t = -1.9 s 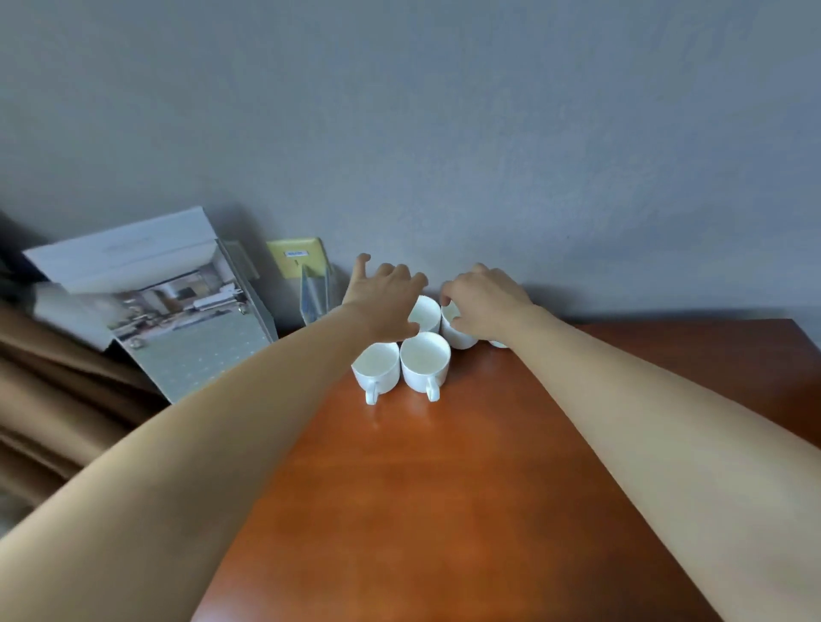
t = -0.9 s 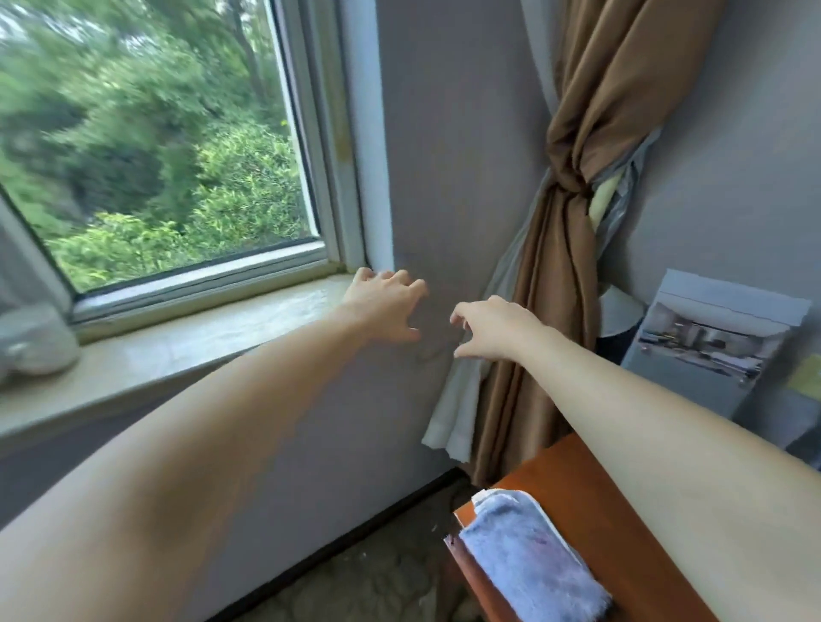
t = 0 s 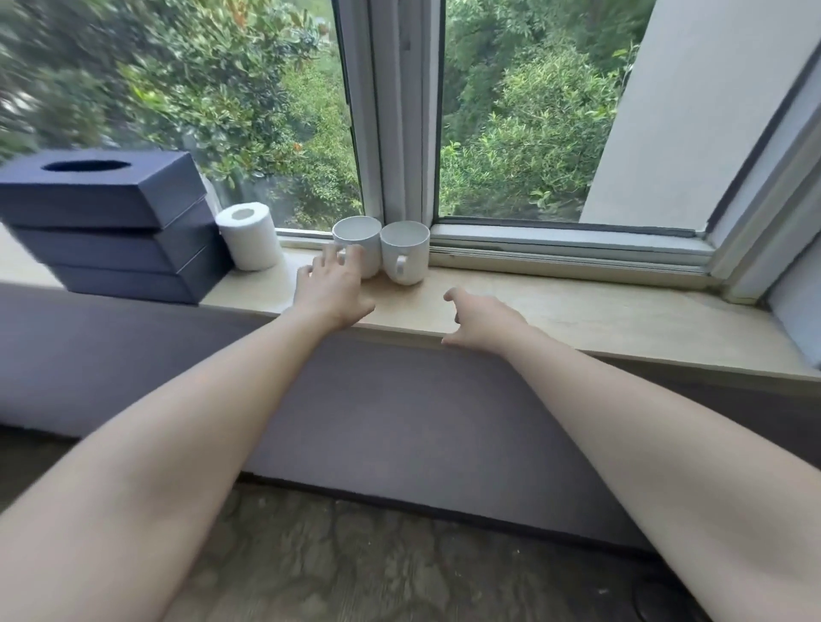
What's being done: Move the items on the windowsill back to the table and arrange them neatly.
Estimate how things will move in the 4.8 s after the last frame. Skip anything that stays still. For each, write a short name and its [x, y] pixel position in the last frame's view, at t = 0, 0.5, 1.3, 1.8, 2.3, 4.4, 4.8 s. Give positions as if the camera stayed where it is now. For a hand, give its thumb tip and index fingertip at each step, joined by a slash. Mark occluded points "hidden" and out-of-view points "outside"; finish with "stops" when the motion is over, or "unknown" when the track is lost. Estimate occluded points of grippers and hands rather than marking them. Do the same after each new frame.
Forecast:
white ceramic mug: [358, 245] [357, 242] [495, 279] outside hidden hidden hidden
white ceramic mug: [405, 251] [405, 251] [549, 299] outside hidden hidden hidden
left hand: [371, 301]/[355, 253] [361, 268]/[348, 264] [494, 283]/[496, 310] outside unknown
right hand: [445, 338]/[447, 298] [390, 296]/[400, 277] [562, 310]/[554, 327] outside unknown

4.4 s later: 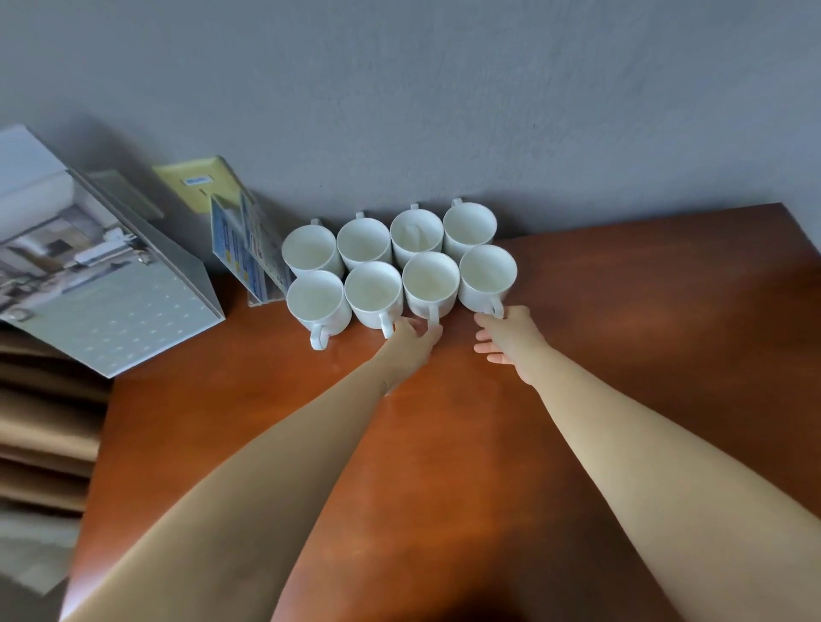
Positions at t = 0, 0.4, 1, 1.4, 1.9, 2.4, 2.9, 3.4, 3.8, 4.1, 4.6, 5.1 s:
right hand: [476, 315]/[488, 317] [414, 395]/[425, 395] outside outside unknown

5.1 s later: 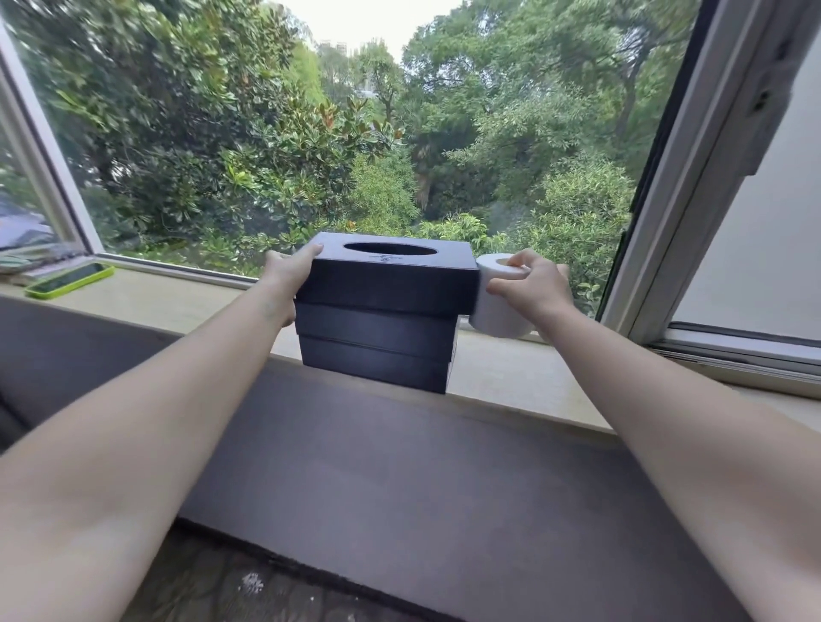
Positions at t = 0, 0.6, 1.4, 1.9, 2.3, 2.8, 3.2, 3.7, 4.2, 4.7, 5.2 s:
white toilet paper roll: [503, 295] [537, 292] outside hidden hidden hidden hidden hidden hidden hidden hidden
dark blue tissue box: [387, 272] [418, 270] [707, 316] outside hidden hidden hidden hidden hidden hidden hidden
left hand: [321, 240]/[296, 260] [362, 245]/[355, 261] [641, 277]/[628, 289] outside outside unknown
right hand: [492, 280]/[502, 265] [530, 278]/[540, 261] outside unknown

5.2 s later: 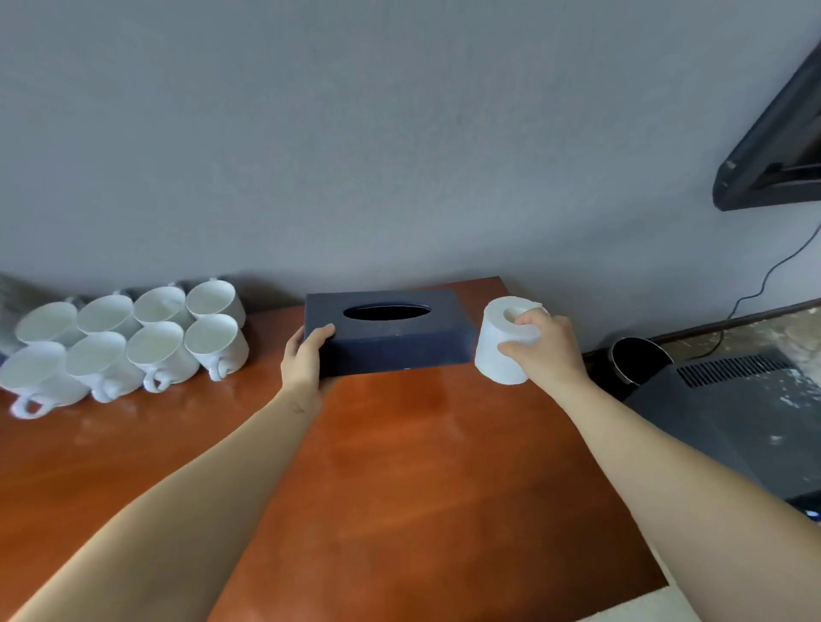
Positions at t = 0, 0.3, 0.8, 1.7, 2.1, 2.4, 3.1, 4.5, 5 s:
white toilet paper roll: [508, 340] [520, 319] [507, 310] [479, 312] [434, 308] [376, 308] [280, 297] [263, 288] [271, 291]
dark blue tissue box: [389, 331] [422, 306] [437, 283] [454, 277] stops
left hand: [333, 330]/[312, 326] [381, 306]/[359, 302] [402, 284]/[387, 285] [415, 284]/[396, 283] [396, 320]/[399, 309] [367, 330]/[358, 313] [280, 308]/[255, 286] [244, 334]/[236, 306] [249, 304]/[264, 274]
right hand: [504, 345]/[513, 321] [521, 323]/[524, 305] [509, 319]/[509, 300] [478, 318]/[481, 297] [436, 313]/[435, 295] [375, 316]/[375, 297] [277, 299]/[293, 271] [275, 316]/[266, 291] [287, 311]/[286, 268]

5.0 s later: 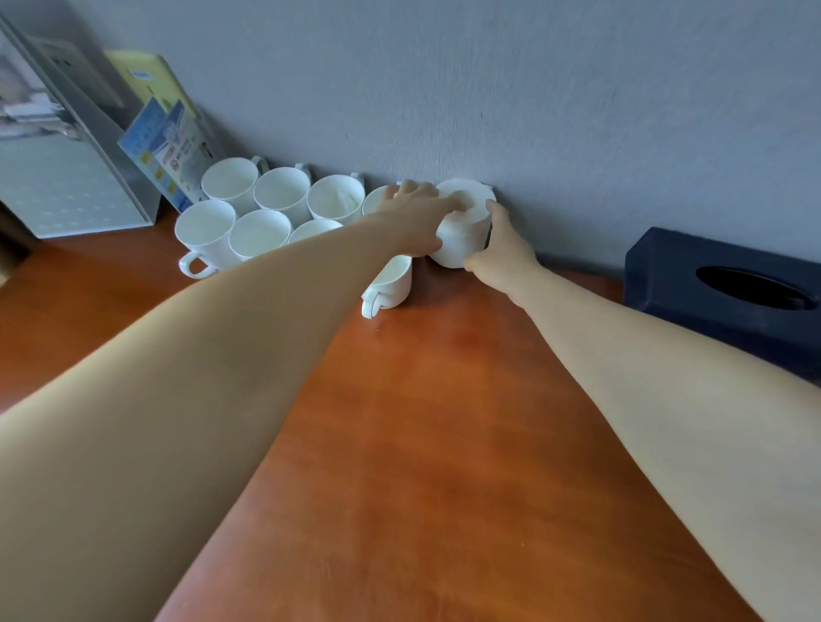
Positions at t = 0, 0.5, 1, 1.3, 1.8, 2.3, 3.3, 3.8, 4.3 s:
white toilet paper roll: [462, 223] [448, 272] [446, 263] stops
left hand: [430, 234]/[462, 198] [438, 275]/[450, 252] [332, 295]/[336, 235] outside outside unknown
right hand: [474, 260]/[494, 199] [459, 272]/[464, 239] [397, 301]/[396, 260] [27, 376]/[26, 320] outside unknown

